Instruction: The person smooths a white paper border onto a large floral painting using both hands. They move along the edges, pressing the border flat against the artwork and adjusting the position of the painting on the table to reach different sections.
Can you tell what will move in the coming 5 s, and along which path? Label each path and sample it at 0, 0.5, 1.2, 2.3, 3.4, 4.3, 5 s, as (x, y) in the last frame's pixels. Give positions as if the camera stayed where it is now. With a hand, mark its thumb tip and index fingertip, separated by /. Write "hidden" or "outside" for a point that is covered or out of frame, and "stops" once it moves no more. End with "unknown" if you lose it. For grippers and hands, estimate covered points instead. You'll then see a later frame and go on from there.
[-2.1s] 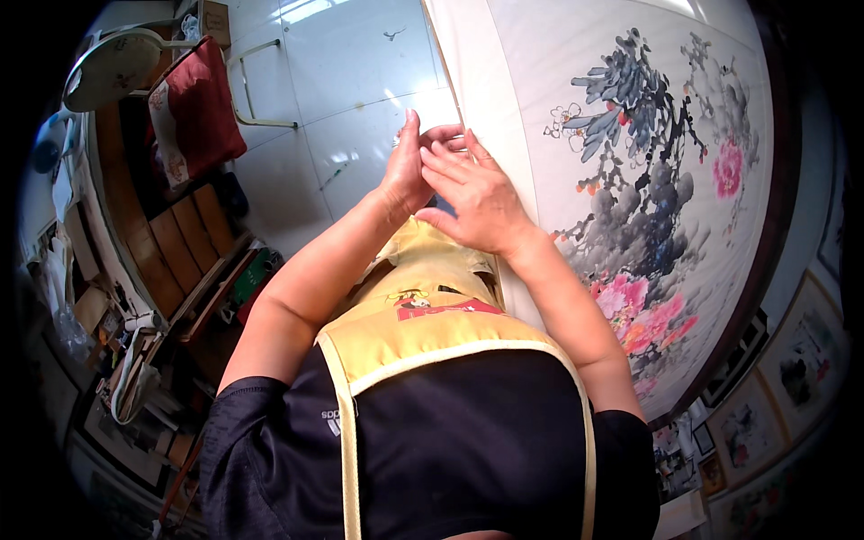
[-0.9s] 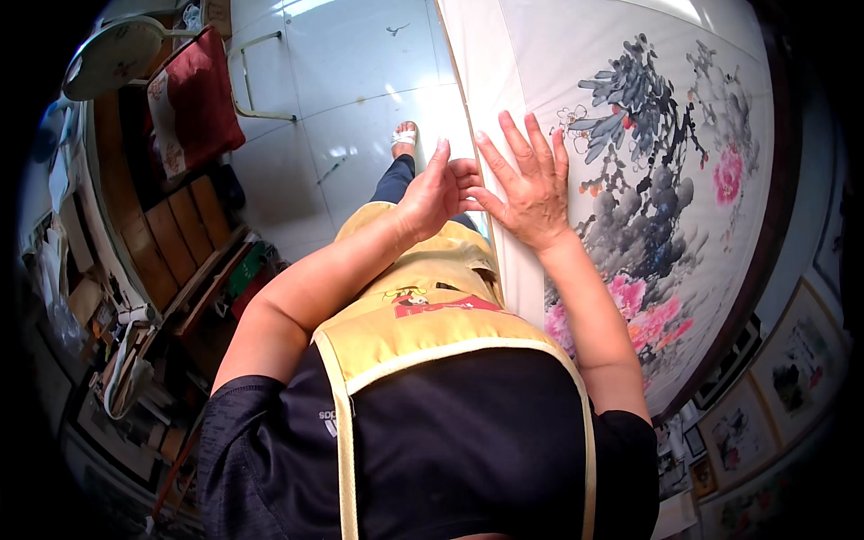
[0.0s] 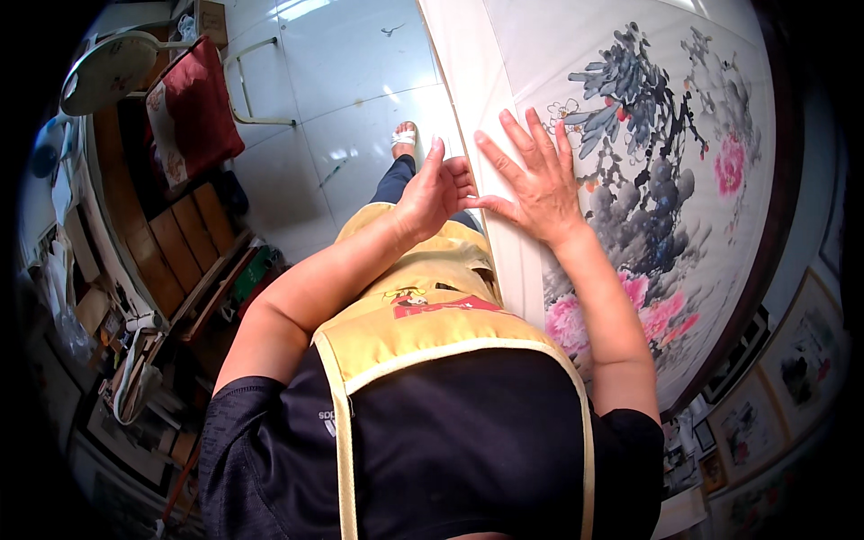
left hand: (432, 136)/(476, 168) (427, 137)/(480, 167) (416, 130)/(471, 161) (472, 109)/(478, 123) (485, 99)/(493, 117) (393, 95)/(440, 118) (418, 113)/(459, 142)
right hand: (476, 204)/(488, 131) (460, 200)/(512, 119) (459, 195)/(478, 141) (476, 189)/(499, 130) (457, 198)/(470, 149) (470, 186)/(481, 137) (518, 172)/(530, 128)

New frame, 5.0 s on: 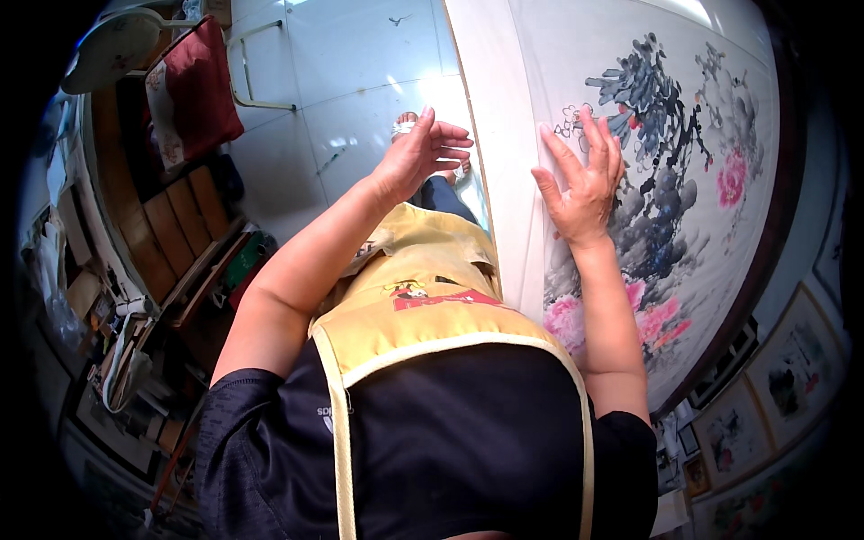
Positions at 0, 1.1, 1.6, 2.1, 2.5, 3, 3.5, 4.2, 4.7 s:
left hand: (428, 106)/(467, 138) (455, 134)/(503, 178) (456, 136)/(502, 180) (454, 132)/(494, 179) (450, 136)/(502, 181) (453, 135)/(502, 179) (448, 133)/(489, 176) (433, 140)/(481, 171) (414, 135)/(476, 160)
right hand: (527, 172)/(542, 129) (498, 169)/(513, 150) (501, 169)/(500, 126) (485, 196)/(485, 143) (510, 181)/(513, 141) (501, 174)/(511, 127) (466, 210)/(478, 143) (439, 234)/(433, 170) (491, 168)/(548, 99)

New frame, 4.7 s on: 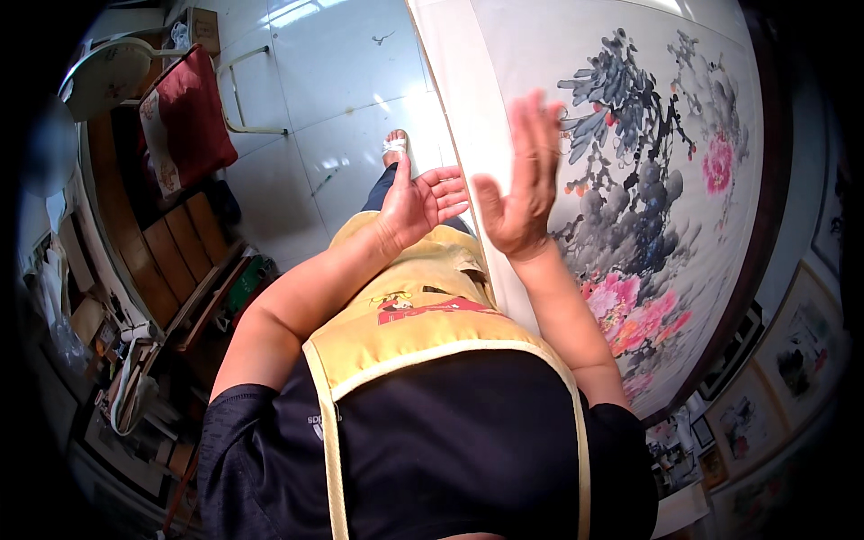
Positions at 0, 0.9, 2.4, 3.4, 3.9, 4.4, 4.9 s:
left hand: (399, 151)/(461, 171) (392, 128)/(455, 145) (391, 137)/(451, 152) (453, 164)/(472, 171) stops
right hand: (468, 176)/(518, 104) (479, 184)/(483, 154) (476, 188)/(471, 152) (481, 144)/(495, 141) (487, 138)/(501, 135) (476, 144)/(491, 139) (486, 137)/(497, 133)

